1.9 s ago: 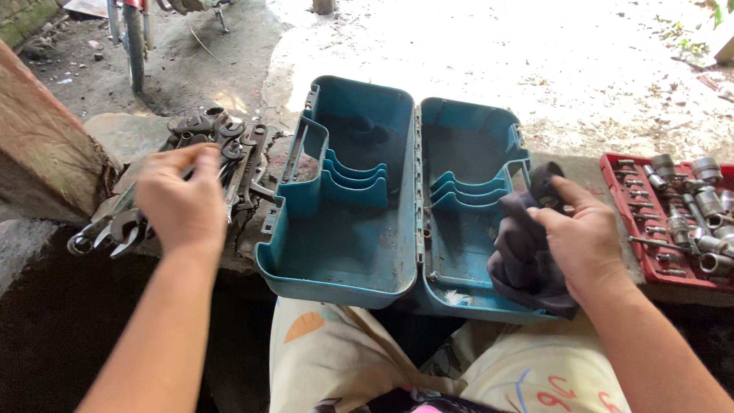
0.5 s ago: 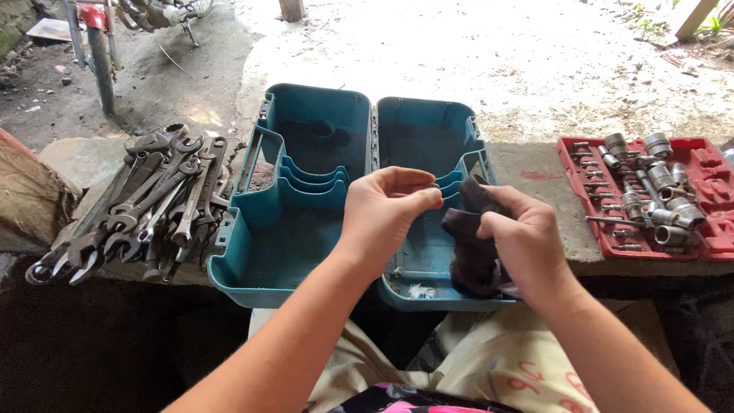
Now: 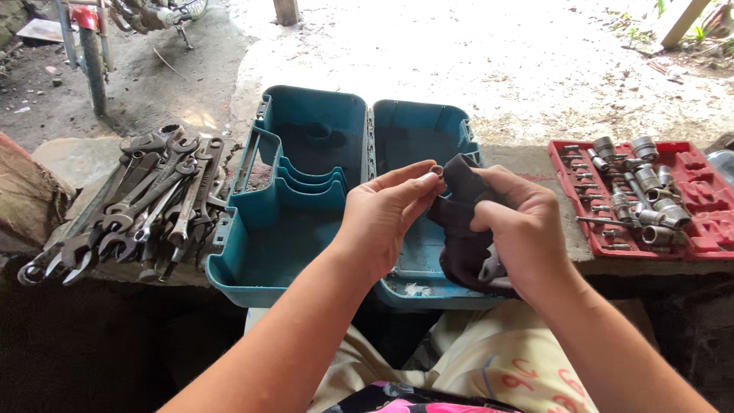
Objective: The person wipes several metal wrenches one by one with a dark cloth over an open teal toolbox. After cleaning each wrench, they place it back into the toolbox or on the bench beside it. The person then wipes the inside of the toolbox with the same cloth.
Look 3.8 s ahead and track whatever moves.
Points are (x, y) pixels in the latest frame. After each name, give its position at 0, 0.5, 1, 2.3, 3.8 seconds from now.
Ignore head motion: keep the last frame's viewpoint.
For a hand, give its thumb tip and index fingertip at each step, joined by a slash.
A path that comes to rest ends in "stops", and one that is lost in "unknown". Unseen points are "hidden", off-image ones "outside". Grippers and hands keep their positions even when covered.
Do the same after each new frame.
dark cloth: (466, 227) (473, 223) (482, 221) (494, 216) (476, 226)
small metal socket: (437, 171) (445, 174) hidden (436, 146) (450, 194)
left hand: (428, 177)/(434, 168) (446, 182)/(449, 169) (446, 174)/(442, 157) (421, 150)/(436, 146) (446, 182)/(438, 171)
right hand: (477, 215)/(454, 185) (490, 209)/(463, 175) (495, 194)/(460, 174) (525, 162)/(504, 151) (480, 200)/(462, 178)

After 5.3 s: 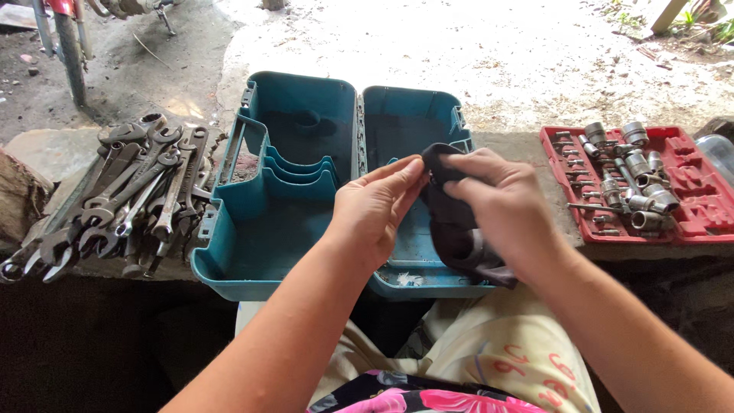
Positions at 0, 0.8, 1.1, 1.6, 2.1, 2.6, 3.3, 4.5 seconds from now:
teal plastic toolbox: (342, 186) (342, 186) (342, 186) (340, 190) (354, 186) (280, 35) outside outside
dark cloth: (456, 216) (461, 213) (467, 209) (487, 211) (532, 179) (545, 151) (480, 102) (473, 85)
left hand: (413, 164)/(416, 160) (126, 169)/(111, 159) (154, 179)/(134, 166) (202, 223)/(239, 235) (236, 231)/(256, 235) (189, 71)/(201, 92) (179, 16)/(192, 51) outside/(254, 37)
right hand: (453, 186)/(440, 166) (460, 171)/(461, 152) (433, 201)/(462, 156) (462, 218)/(516, 142) (540, 169)/(540, 137) (532, 112)/(547, 104) (451, 76)/(450, 94) (414, 98)/(422, 96)

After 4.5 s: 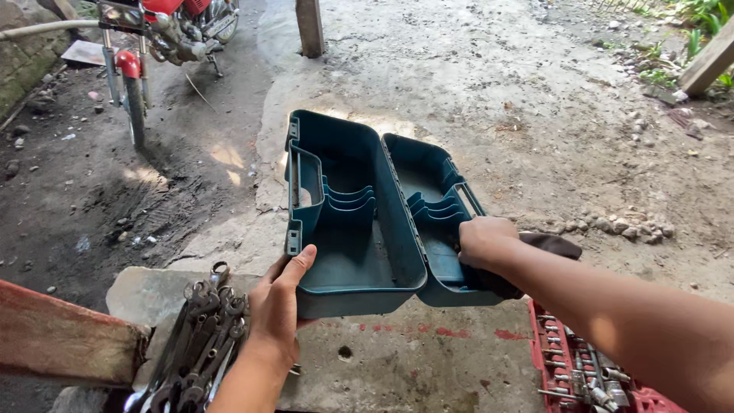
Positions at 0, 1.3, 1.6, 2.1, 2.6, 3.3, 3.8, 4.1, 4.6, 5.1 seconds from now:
teal plastic toolbox: (384, 218) (408, 61) (401, 85) (403, 121) (391, 132) (424, 111) (460, 212) (458, 192) (460, 155) (471, 202)
dark cloth: (533, 255) (480, 296) (472, 295) (554, 77) (521, 180) (442, 173) (482, 262) (474, 230) (480, 224) (501, 240)
left hand: (309, 247)/(310, 253) (343, 58)/(335, 72) (327, 85)/(326, 98) (326, 129)/(313, 137) (342, 139)/(304, 137) (408, 138)/(409, 99) (373, 195)/(320, 133) (355, 189)/(296, 186) (336, 197)/(286, 202) (340, 204)/(297, 211)
right hand: (466, 254)/(474, 245) (445, 249)/(450, 241) (443, 237)/(464, 250) (589, 74)/(575, 94) (513, 156)/(500, 150) (445, 99)/(442, 105) (500, 201)/(487, 201) (499, 181)/(495, 182) (513, 161)/(506, 164) (521, 189)/(513, 186)

